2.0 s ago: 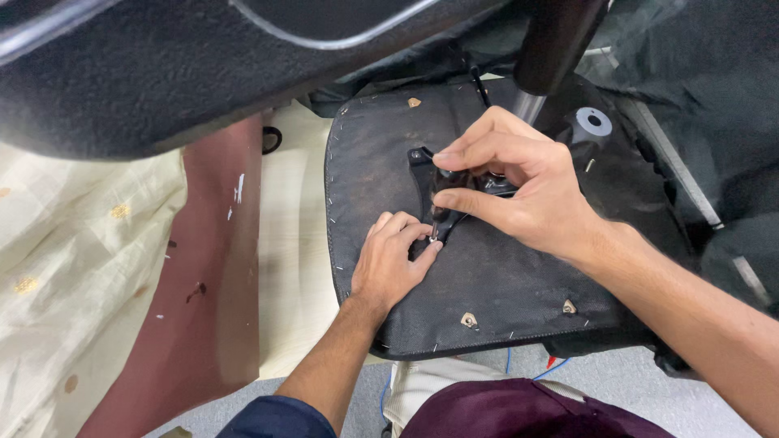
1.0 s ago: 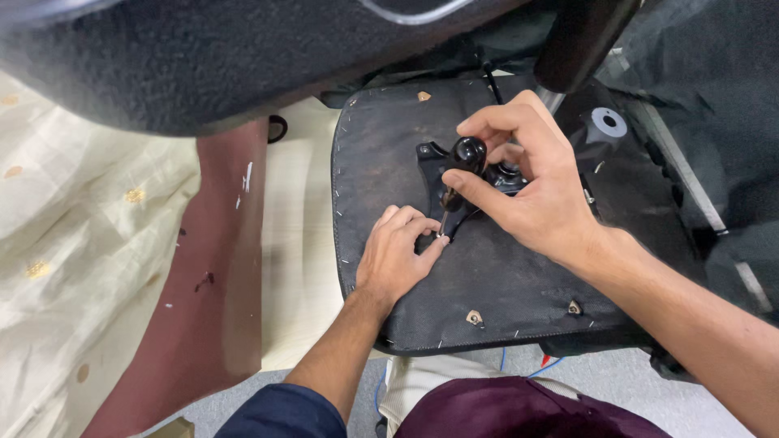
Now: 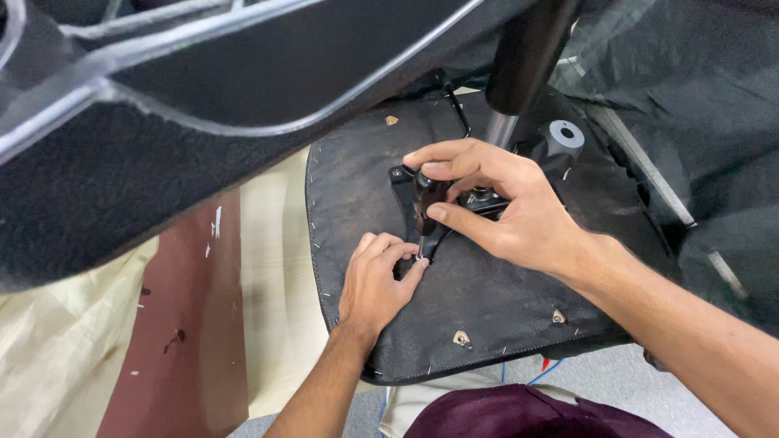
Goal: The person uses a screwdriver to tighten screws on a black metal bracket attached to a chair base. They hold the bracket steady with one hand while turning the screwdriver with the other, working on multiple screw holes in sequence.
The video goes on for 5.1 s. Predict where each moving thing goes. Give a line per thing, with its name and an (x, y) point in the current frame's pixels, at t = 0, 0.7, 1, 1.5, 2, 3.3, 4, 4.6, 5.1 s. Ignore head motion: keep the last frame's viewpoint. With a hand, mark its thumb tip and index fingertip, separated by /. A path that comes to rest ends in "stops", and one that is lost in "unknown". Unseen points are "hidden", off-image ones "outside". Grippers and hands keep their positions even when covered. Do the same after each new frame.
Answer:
black-handled screwdriver: (428, 203) (435, 199) (443, 205) (439, 200) (438, 186) (417, 200) (423, 197) (422, 190) (418, 203)
right hand: (438, 214)/(432, 178) (442, 212)/(436, 165) (442, 223)/(442, 177) (455, 210)/(448, 170) (445, 190)/(444, 163) (417, 202)/(414, 178) (420, 200)/(415, 161) (428, 202)/(425, 150) (430, 208)/(418, 177)

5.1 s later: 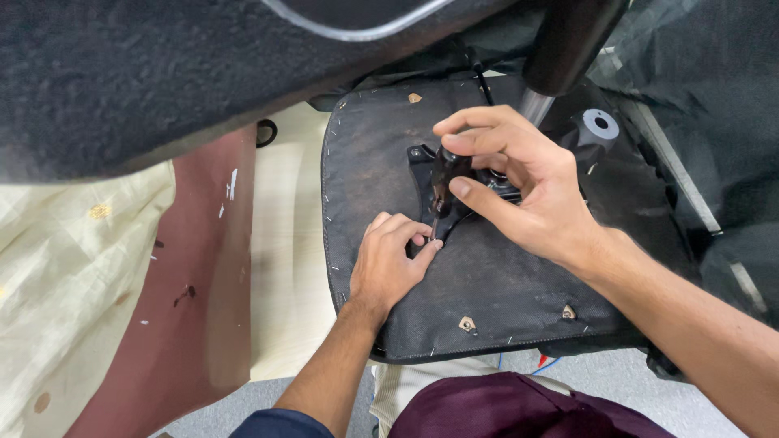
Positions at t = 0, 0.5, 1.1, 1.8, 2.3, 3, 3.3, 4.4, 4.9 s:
black-handled screwdriver: (448, 178) (444, 183) (442, 187) (444, 180) (438, 185) (445, 180) (432, 182) (439, 183) (437, 190)
right hand: (460, 185)/(452, 151) (442, 184)/(437, 152) (432, 197)/(433, 152) (442, 177)/(456, 142) (441, 184)/(443, 154) (444, 180)/(451, 145) (448, 175)/(433, 143) (431, 189)/(441, 156) (433, 188)/(433, 158)

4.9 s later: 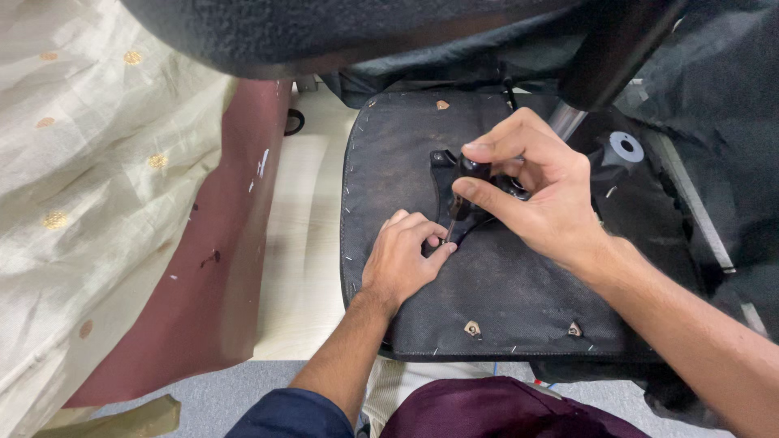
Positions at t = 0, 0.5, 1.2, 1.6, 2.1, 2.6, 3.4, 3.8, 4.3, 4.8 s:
black-handled screwdriver: (467, 187) (468, 187) (466, 184) (473, 175) (462, 177) (458, 172) (468, 176) (466, 177) (459, 178) (465, 173)
right hand: (463, 186)/(468, 156) (471, 195)/(470, 156) (468, 188)/(470, 154) (478, 176)/(486, 140) (468, 174)/(469, 140) (456, 174)/(461, 137) (464, 180)/(473, 146) (472, 183)/(474, 144) (462, 182)/(458, 148) (467, 175)/(463, 143)

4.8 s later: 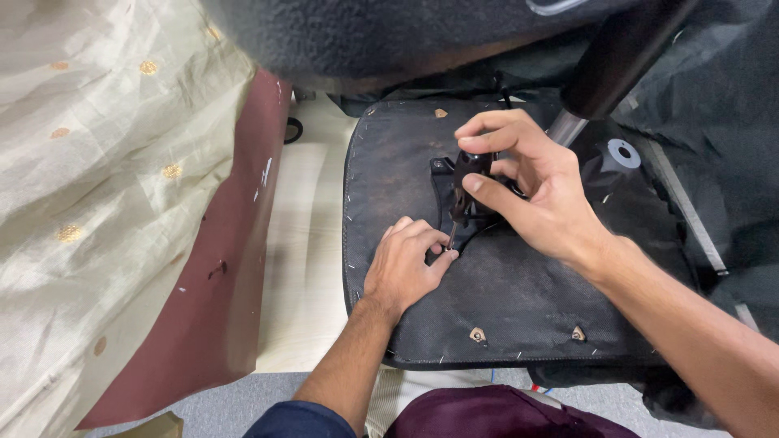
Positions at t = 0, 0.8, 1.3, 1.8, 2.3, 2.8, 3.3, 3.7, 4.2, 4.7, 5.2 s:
right hand: (470, 183)/(467, 152) (473, 188)/(464, 159) (483, 186)/(461, 164) (472, 188)/(460, 155) (465, 188)/(462, 153) (484, 168)/(481, 148) (498, 163)/(481, 142) (473, 179)/(477, 157) (491, 173)/(492, 156) (489, 182)/(480, 164) (482, 171)/(490, 152)

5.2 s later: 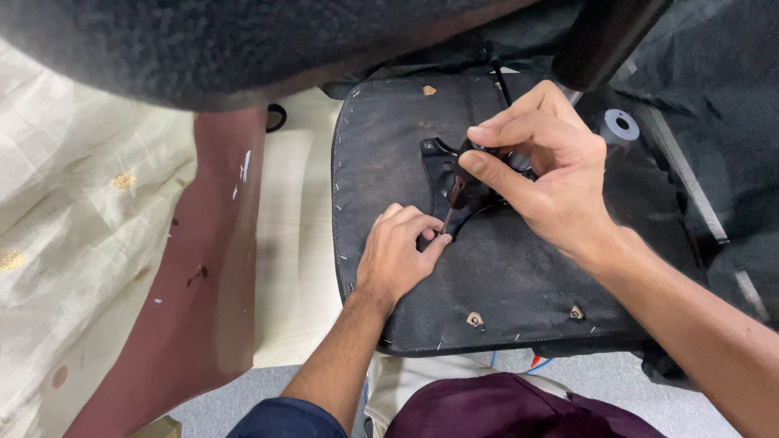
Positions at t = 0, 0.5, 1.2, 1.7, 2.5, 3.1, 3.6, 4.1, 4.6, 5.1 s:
black-handled screwdriver: (465, 173) (460, 167) (473, 168) (482, 165) (478, 177) (481, 170) (482, 177) (471, 173) (476, 179) (481, 185)
right hand: (469, 158)/(476, 138) (472, 152)/(468, 136) (487, 152)/(485, 138) (505, 150)/(500, 131) (488, 172)/(488, 153) (490, 162)/(489, 130) (503, 174)/(493, 146) (488, 170)/(486, 134) (497, 182)/(500, 153) (493, 176)/(499, 146)

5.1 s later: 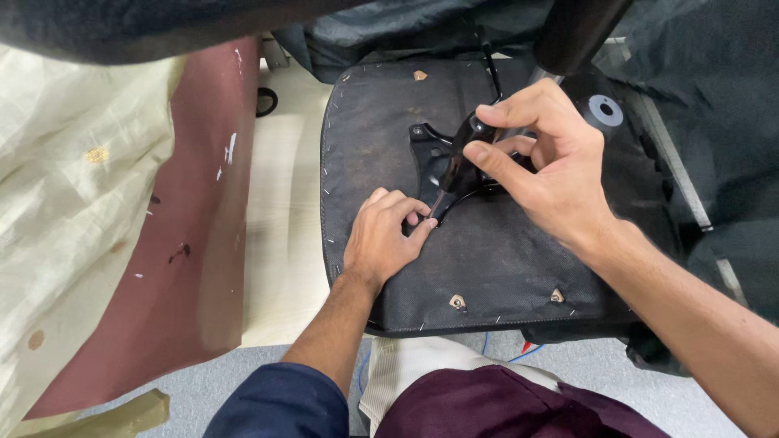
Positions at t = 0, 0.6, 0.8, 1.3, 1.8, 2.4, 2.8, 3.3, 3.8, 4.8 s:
black-handled screwdriver: (464, 157) (460, 157) (456, 157) (459, 153) (455, 153) (444, 163) (447, 159) (449, 161) (440, 150) (440, 152)
right hand: (476, 149)/(481, 117) (468, 148)/(476, 120) (466, 153)/(468, 125) (456, 154)/(469, 115) (461, 157)/(464, 113) (442, 169)/(447, 132) (457, 168)/(454, 130) (448, 161)/(454, 128) (457, 148)/(441, 104) (445, 155)/(438, 112)

